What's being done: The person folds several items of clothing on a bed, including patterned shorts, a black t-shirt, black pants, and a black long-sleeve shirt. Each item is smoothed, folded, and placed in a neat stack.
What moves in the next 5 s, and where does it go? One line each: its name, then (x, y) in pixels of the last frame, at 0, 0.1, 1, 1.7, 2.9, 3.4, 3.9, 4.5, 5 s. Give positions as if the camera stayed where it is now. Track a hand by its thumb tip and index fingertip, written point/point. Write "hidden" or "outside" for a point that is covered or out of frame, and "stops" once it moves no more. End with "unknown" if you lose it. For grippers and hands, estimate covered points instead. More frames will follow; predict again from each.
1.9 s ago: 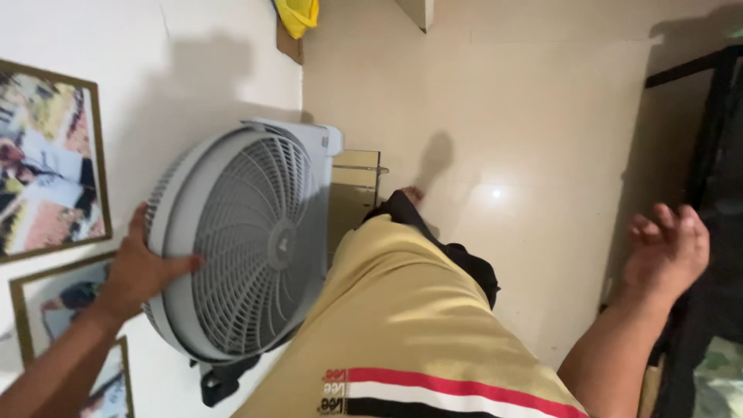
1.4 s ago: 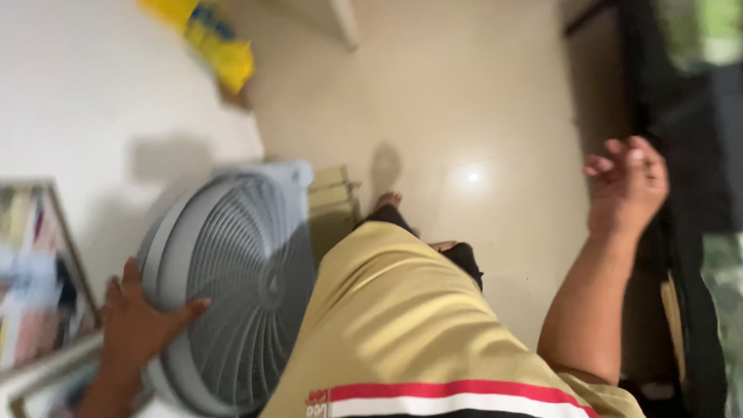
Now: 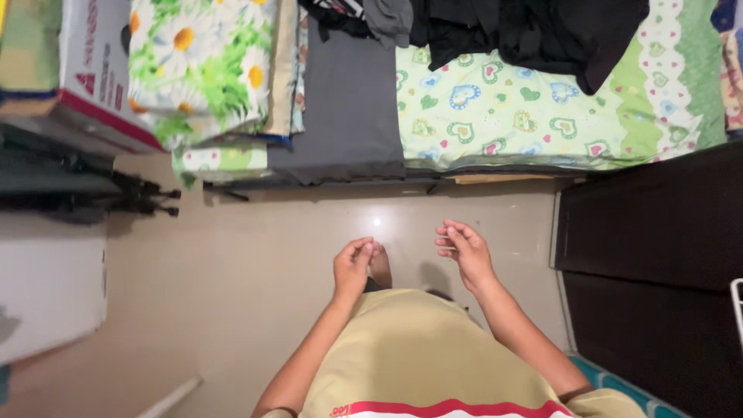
yellow, white and black palm-print shorts: hidden hidden outside outside outside (482, 83) (528, 31) outside (441, 29)
left hand: (368, 245)/(372, 240) (367, 228)/(371, 224) (391, 73)/(390, 71) outside outside (449, 53)/(441, 30) (413, 5)/outside outside outside
right hand: (451, 229)/(444, 224) (453, 211)/(447, 205) (497, 36)/(489, 34) (486, 36)/(483, 37) outside outside outside outside outside

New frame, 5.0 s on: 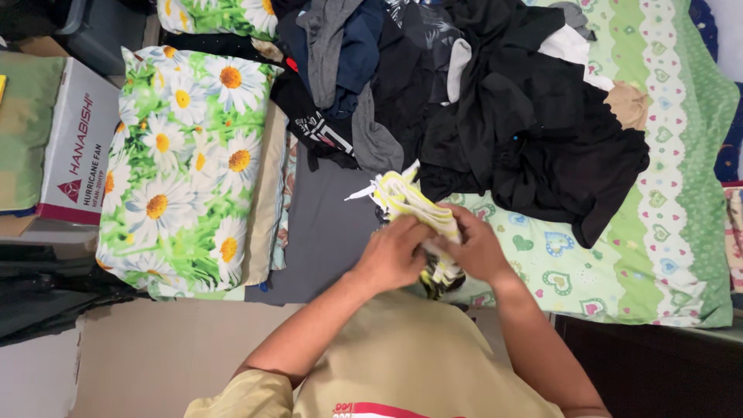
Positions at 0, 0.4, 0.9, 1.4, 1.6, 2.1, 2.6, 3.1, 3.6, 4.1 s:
yellow, white and black palm-print shorts: (418, 221) (426, 239) (421, 167) (392, 206) (382, 242) (388, 210) (420, 182) (406, 167) (403, 233) (405, 216)
left hand: (422, 254)/(430, 230) (400, 256)/(387, 180) (396, 166)/(394, 133) (356, 251)/(363, 240) (347, 293)/(355, 280) (363, 237)/(367, 214) (382, 165)/(387, 142) (363, 178)/(364, 150) (365, 288)/(370, 279) (381, 201)/(363, 195)
right hand: (435, 238)/(438, 207) (461, 249)/(456, 225) (460, 141)/(459, 112) (424, 262)/(415, 244) (407, 296)/(398, 285) (410, 227)/(410, 207) (456, 181)/(452, 148) (456, 172)/(445, 163) (429, 284)/(417, 277) (434, 211)/(446, 206)

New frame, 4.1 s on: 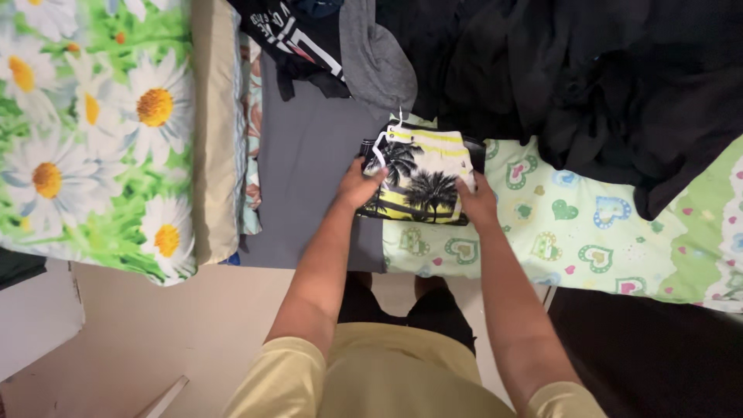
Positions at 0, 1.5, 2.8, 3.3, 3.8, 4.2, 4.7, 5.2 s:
yellow, white and black palm-print shorts: (418, 174) (306, 184) (347, 182) stops
black pants with white label: (580, 52) (580, 52) (580, 52) (580, 52) (580, 52) (585, 17) (573, 15) (593, 90)
left hand: (387, 171)/(363, 155) (305, 219)/(298, 195) (446, 281)/(446, 265) (486, 273)/(488, 262) (563, 183)/(564, 174) (583, 206)/(581, 198) (568, 214)/(565, 205) (635, 278)/(677, 221)
right hand: (458, 182)/(475, 171) (339, 233)/(341, 207) outside (669, 338)/(663, 325) (636, 201)/(633, 189) (665, 66)/(688, 41) (642, 88)/(654, 66) (610, 280)/(620, 255)

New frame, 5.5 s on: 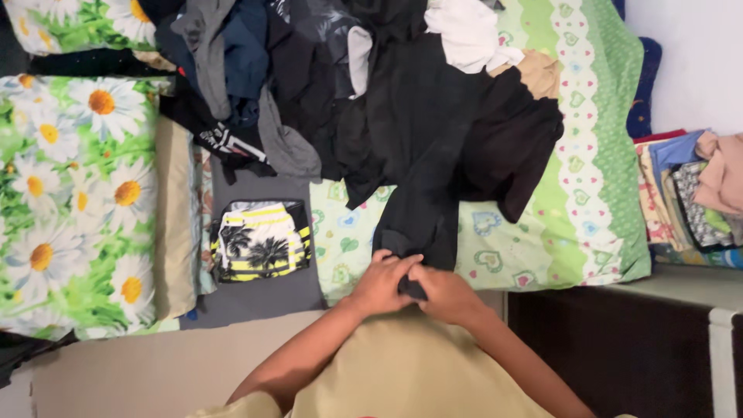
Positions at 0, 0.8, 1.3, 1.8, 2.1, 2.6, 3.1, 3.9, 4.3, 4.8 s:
black pants with white label: (424, 168) (406, 207) (443, 212) (439, 200) (446, 153) (395, 226) (405, 241) (410, 228) (421, 236) (396, 258)
left hand: (408, 295)/(416, 258) (337, 264)/(319, 242) (383, 240)/(369, 230) (378, 221)/(367, 216) (368, 188)/(356, 184) (372, 314)/(380, 303) (369, 308)/(360, 302) (289, 293)/(286, 282) (350, 295)/(354, 280) (268, 350)/(291, 338)
right hand: (417, 300)/(415, 274) (487, 295)/(476, 278) (565, 235)/(563, 216) (604, 212)/(606, 190) (616, 156)/(622, 145) (398, 321)/(406, 300) (389, 324)/(393, 303) (490, 272)/(494, 265) (455, 278)/(451, 252) (472, 386)/(451, 359)

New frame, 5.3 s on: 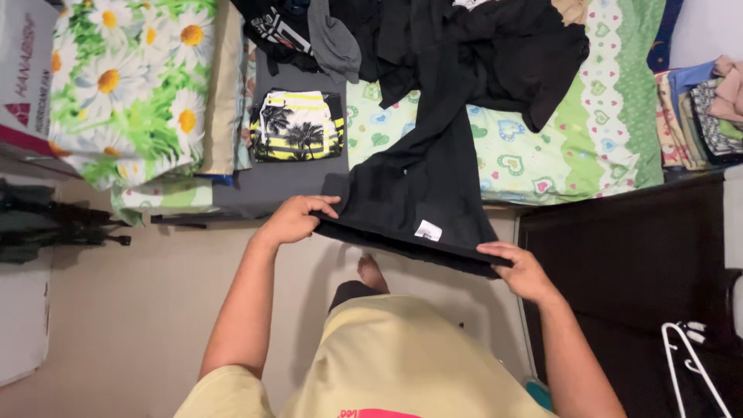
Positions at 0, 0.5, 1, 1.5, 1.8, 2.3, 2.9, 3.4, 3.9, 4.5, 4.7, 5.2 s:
black pants with white label: (418, 197) (438, 320) (445, 303) (463, 282) (479, 300) (472, 341) (441, 304) (470, 351) (422, 338) (428, 245) (412, 245) (412, 295)
left hand: (309, 224)/(331, 219) (283, 303)/(271, 258) (231, 233)/(223, 219) (217, 190)/(217, 170) (315, 246)/(309, 200) (336, 251)/(344, 225) (237, 208)/(217, 191) (272, 264)/(231, 243) (222, 242)/(195, 232) (408, 212)/(386, 201) (427, 205)/(432, 213) (395, 280)/(421, 250)
right hand: (495, 269)/(480, 251) (595, 319)/(609, 275) (698, 231)/(693, 221) (716, 258)/outside (659, 260)/(698, 258) (631, 345)/(666, 348) (665, 305)/(678, 291) outside (667, 343)/(715, 338) (433, 228)/(453, 214) (408, 273)/(415, 253) (471, 265)/(483, 213)

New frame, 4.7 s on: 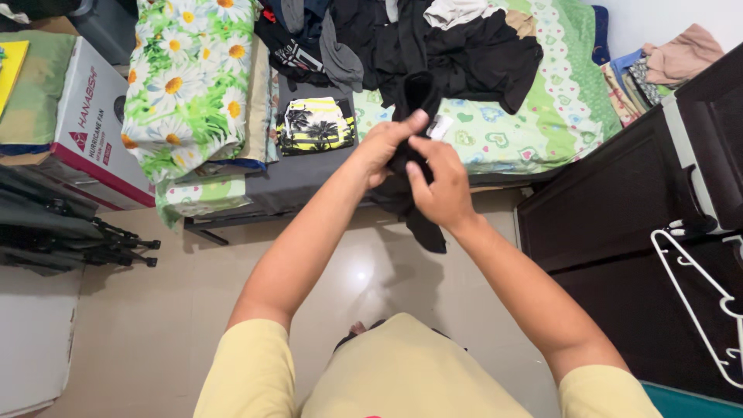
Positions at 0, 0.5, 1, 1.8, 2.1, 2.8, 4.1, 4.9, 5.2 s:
black pants with white label: (414, 151) (417, 200) (414, 207) (383, 163) (384, 176) (402, 170) (397, 225) (390, 196) (425, 162)
left hand: (422, 119)/(426, 138) (404, 172)/(421, 158) (422, 171)/(429, 143) (397, 121)/(404, 90) (344, 122)/(354, 95) (377, 123)/(382, 87) (385, 187)/(403, 171) (364, 182)/(374, 163) (388, 155)/(400, 150)
right hand: (413, 167)/(417, 143) (458, 168)/(462, 133) (440, 181)/(459, 145) (452, 194)/(433, 180) (454, 182)/(438, 177) (485, 185)/(494, 172) (418, 179)/(401, 171) (417, 191)/(405, 185) (450, 153)/(436, 150)

